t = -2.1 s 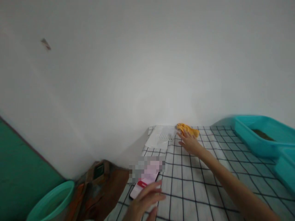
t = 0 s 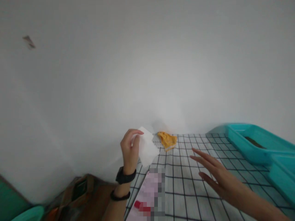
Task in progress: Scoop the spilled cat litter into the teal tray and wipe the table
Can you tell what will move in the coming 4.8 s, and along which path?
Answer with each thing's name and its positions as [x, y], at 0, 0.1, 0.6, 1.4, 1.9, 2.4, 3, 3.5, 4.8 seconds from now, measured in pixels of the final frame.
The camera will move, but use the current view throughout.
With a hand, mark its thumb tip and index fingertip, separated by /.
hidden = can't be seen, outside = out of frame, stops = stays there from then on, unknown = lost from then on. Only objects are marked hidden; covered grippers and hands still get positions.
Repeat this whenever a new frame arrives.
white paper towel: [147, 147] [157, 160] [220, 186] [210, 168] [208, 168] [211, 166] [225, 144] [206, 163] [205, 160]
left hand: [138, 135]/[142, 135] [158, 134]/[159, 143] [209, 160]/[204, 156] [200, 157]/[189, 140] [201, 154]/[194, 135] [198, 154]/[203, 149] [180, 147]/[184, 142] [185, 159]/[187, 155] [179, 158]/[178, 159]
right hand: [199, 170]/[189, 156] [213, 172]/[203, 152] [217, 158]/[204, 159] [218, 157]/[215, 153] [224, 160]/[226, 166] [226, 155]/[223, 155] [233, 149]/[225, 144] [207, 166]/[201, 156] [200, 167]/[195, 156]

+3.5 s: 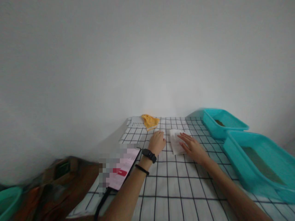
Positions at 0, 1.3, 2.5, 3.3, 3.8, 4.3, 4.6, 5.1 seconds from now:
white paper towel: [180, 141] [181, 140] [188, 125] [161, 129] [168, 122] [183, 132] [195, 140] [166, 141]
left hand: [163, 139]/[165, 136] [157, 138]/[157, 139] [155, 134]/[152, 129] [154, 131]/[149, 128] [159, 137]/[156, 131] [159, 136]/[156, 131] [160, 137]/[157, 134] [163, 138]/[163, 137]
right hand: [180, 143]/[177, 136] [175, 145]/[172, 137] [181, 131]/[182, 125] [156, 135]/[155, 129] [163, 129]/[164, 124] unknown

